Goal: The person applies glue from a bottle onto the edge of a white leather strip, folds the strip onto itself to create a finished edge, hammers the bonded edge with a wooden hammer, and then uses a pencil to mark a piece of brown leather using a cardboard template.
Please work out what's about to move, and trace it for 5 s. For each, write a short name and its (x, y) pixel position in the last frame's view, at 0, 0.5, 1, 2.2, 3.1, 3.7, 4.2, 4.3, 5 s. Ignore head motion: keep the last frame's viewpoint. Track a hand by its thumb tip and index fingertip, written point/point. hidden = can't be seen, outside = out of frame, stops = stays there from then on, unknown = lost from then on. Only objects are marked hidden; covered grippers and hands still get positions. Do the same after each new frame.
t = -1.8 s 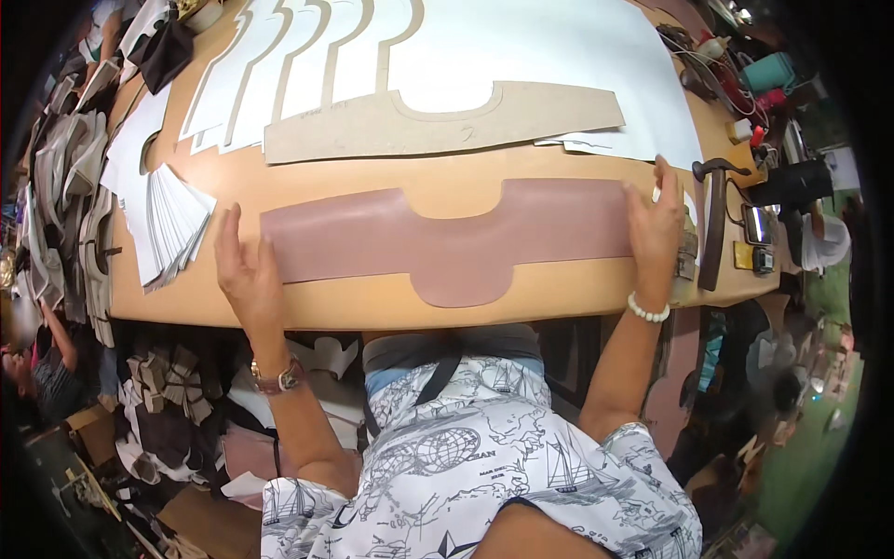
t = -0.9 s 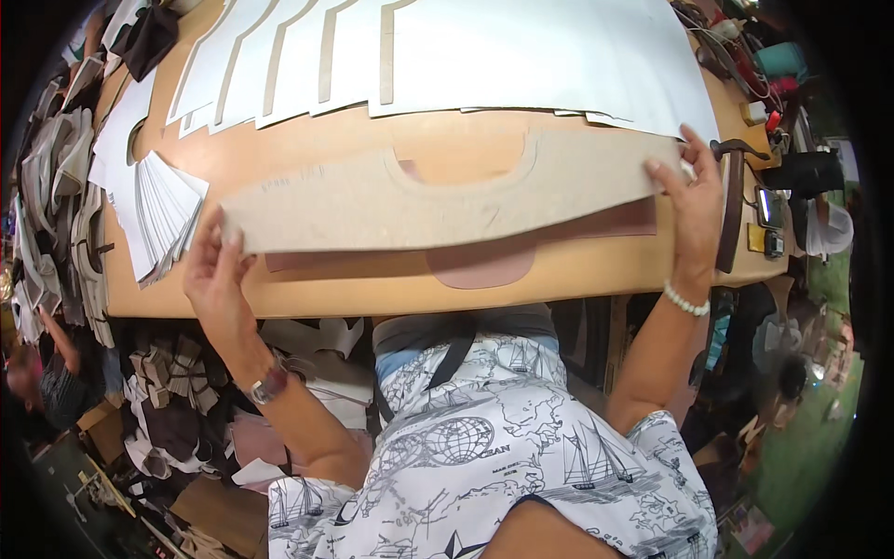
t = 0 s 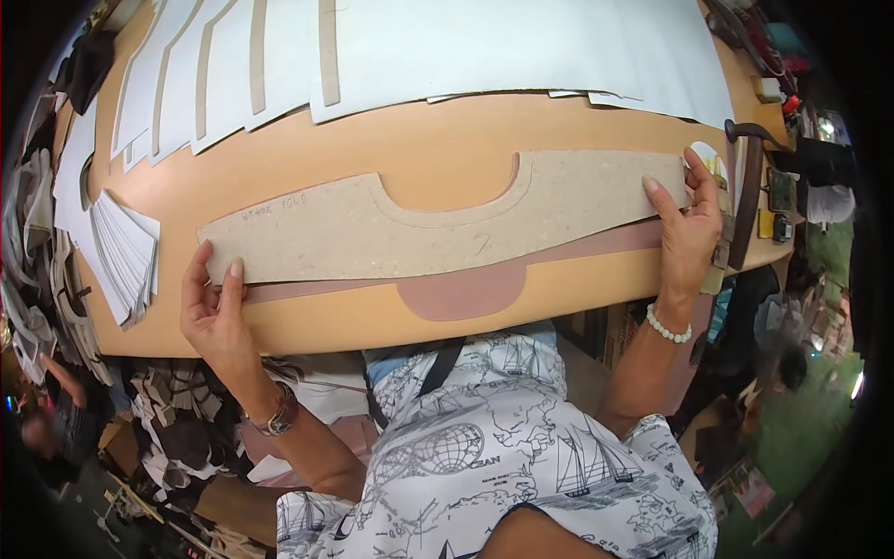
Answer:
beige cardboard template: (453, 242) (447, 250) (450, 248) (480, 240) (450, 247) (445, 249) (437, 251) stops
left hand: (233, 268)/(211, 246) (227, 274)/(204, 253) (232, 278)/(203, 257) (249, 264)/(220, 251) (233, 273)/(209, 255) stops

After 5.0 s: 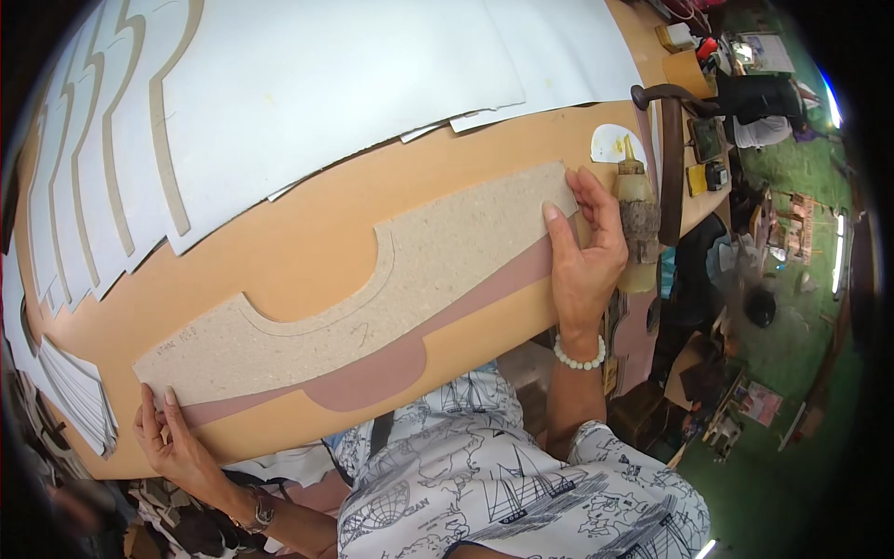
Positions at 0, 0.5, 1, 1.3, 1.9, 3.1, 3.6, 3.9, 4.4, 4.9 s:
thin gold marking pen: hidden hidden hidden hidden hidden hidden (623, 190) (249, 331) (170, 388) (163, 400)
left hand: (164, 399)/(144, 387) (172, 391)/(148, 383) (178, 394)/(150, 387) (178, 391)/(151, 385) (172, 387)/(151, 374) (273, 355)/(198, 342) (263, 336)/(198, 335) (127, 334)/(185, 322) (104, 310)/(191, 296) (100, 320)/(191, 302)
right hand: (550, 209)/(574, 175) (529, 207)/(557, 182) (508, 222)/(546, 176) (509, 218)/(545, 175) (502, 221)/(544, 181) (739, 74)/(734, 76) (659, 157)/(638, 189) (258, 299)/(244, 318) (162, 408)/(164, 396) (159, 412)/(157, 402)

